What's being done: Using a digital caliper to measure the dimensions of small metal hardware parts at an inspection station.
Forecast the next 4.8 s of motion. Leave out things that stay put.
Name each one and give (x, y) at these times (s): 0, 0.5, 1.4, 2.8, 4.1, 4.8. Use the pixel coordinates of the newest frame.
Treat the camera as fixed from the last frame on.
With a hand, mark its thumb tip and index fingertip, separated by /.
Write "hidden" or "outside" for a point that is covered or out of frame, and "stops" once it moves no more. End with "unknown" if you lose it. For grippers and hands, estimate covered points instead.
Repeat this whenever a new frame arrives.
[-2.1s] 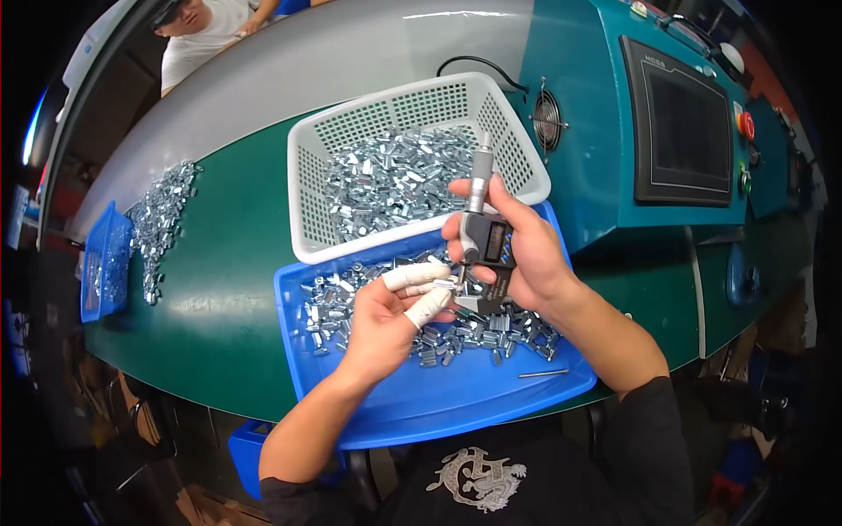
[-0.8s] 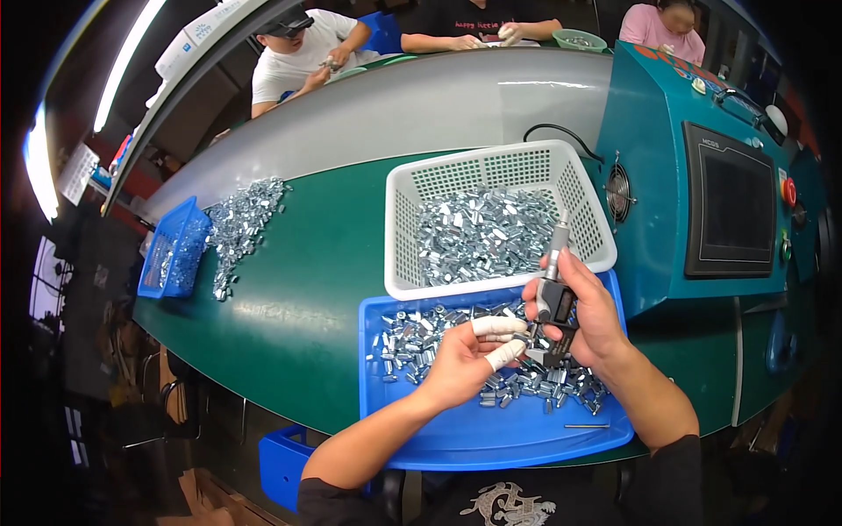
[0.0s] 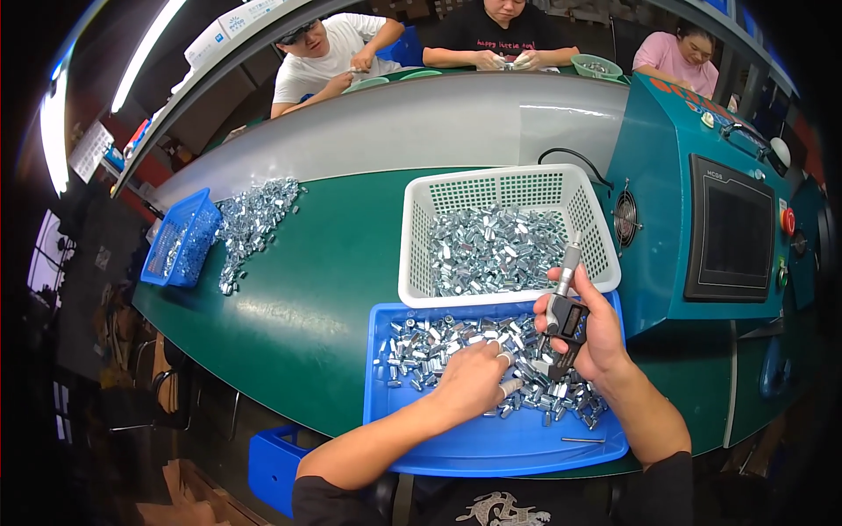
left hand: (518, 377)/(505, 364) (495, 384)/(497, 375) (510, 375)/(498, 356) (521, 353)/(527, 339) (522, 355)/(528, 337) (515, 356)/(521, 339)

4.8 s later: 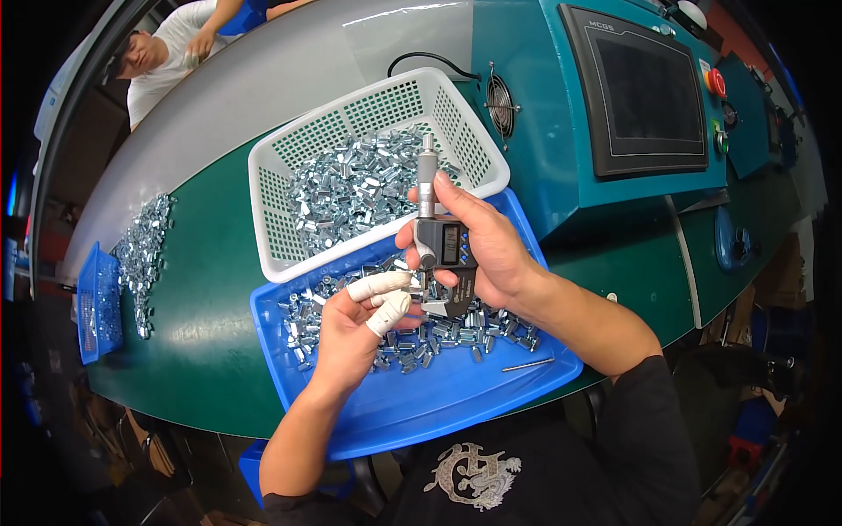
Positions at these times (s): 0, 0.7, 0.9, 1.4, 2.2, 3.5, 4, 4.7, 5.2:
small silver metal part: (416, 291) (398, 271) hidden hidden hidden hidden hidden hidden hidden
small silver metal part: hidden hidden hidden hidden (420, 306) (419, 286) (422, 289) (416, 289) hidden
left hand: (405, 300)/(408, 277) (390, 281)/(393, 268) (357, 271)/(334, 244) (427, 323)/(418, 312) (431, 314)/(417, 304) (410, 295)/(414, 276) (415, 296)/(418, 276) (401, 288)/(405, 278) (431, 328)/(412, 313)

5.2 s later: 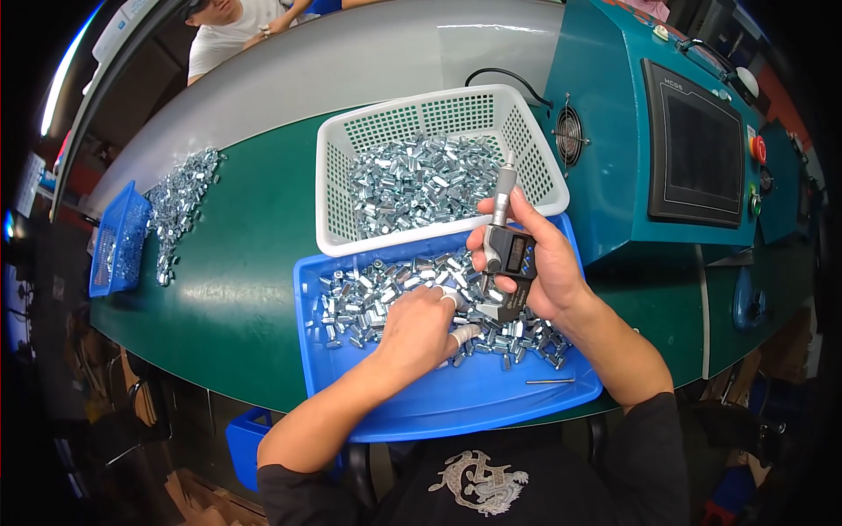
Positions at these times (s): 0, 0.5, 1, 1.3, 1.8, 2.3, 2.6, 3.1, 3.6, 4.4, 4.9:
small silver metal part: hidden hidden (454, 280) (474, 288) stops
left hand: (468, 331)/(452, 313) (457, 315)/(451, 306) (454, 298)/(453, 272) (463, 295)/(464, 276) (466, 296)/(469, 280) (462, 300)/(465, 282) (463, 299)/(464, 280) (463, 300)/(466, 281) (459, 304)/(461, 282) (462, 302)/(462, 281) (466, 301)/(467, 282)

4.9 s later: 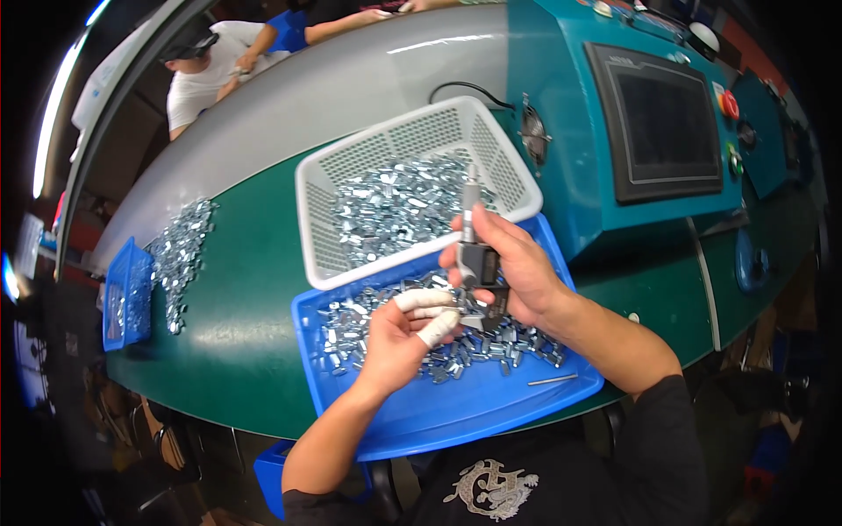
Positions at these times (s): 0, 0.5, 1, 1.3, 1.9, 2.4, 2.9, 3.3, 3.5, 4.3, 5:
digital micrometer: (476, 263) (482, 263) (492, 261) (486, 265) (485, 266) (481, 262) (478, 266) (477, 265) (477, 265) (478, 264) (504, 258)
left hand: (452, 318)/(452, 299) (392, 275)/(367, 241) (463, 334)/(448, 324) (463, 328)/(448, 321) (450, 305)/(448, 288) (449, 311)/(454, 296) (450, 315)/(455, 297) (449, 316)/(454, 299) (450, 315)/(453, 301) (431, 320)/(428, 302) (452, 306)/(458, 284)
right hand: (485, 204)/(455, 225) (488, 206)/(458, 228) (490, 209)/(464, 222) (481, 215)/(458, 227) (482, 214)/(459, 227) (494, 201)/(453, 221) (490, 206)/(460, 226) (487, 206)/(460, 226) (486, 207)/(458, 228) (487, 201)/(451, 224) (502, 196)/(463, 218)

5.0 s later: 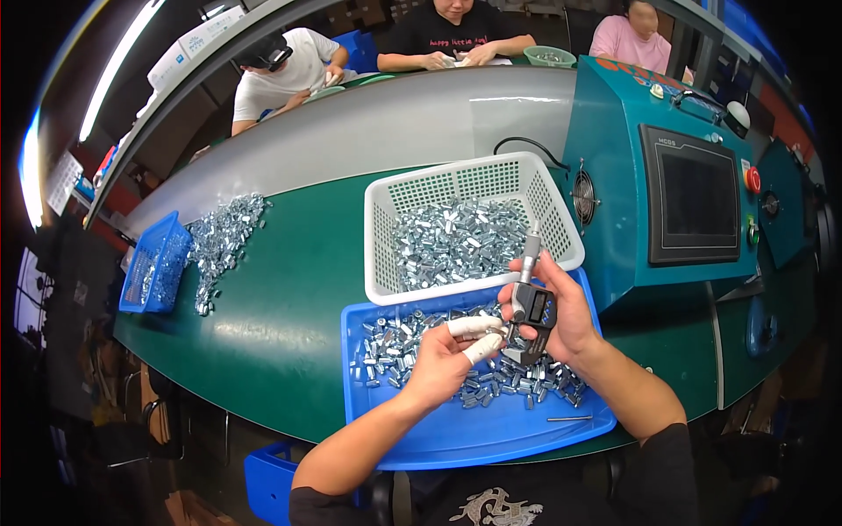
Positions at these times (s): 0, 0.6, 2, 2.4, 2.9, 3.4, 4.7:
digital micrometer: (530, 302) (519, 302) (507, 305) (509, 307) stops
small silver metal part: (501, 330) (490, 337) (478, 342) hidden hidden hidden hidden
left hand: (481, 340)/(487, 323) (486, 345)/(491, 333) (473, 348)/(478, 336) (423, 298)/(407, 269) (483, 379)/(473, 366) (474, 341)/(472, 331) (483, 347)/(485, 334)

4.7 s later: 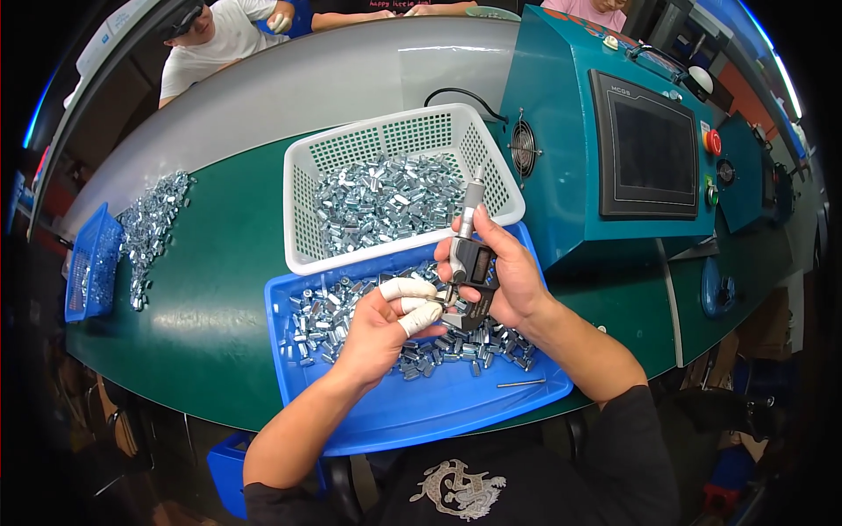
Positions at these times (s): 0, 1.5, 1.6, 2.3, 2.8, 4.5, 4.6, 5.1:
small silver metal part: hidden hidden hidden (426, 295) (440, 305) hidden hidden hidden
left hand: (434, 306)/(436, 292) (434, 350)/(427, 334) (434, 351)/(427, 335) (421, 302)/(424, 289) (434, 312)/(437, 294) (437, 341)/(426, 327) (436, 340)/(424, 327) (433, 331)/(433, 310)

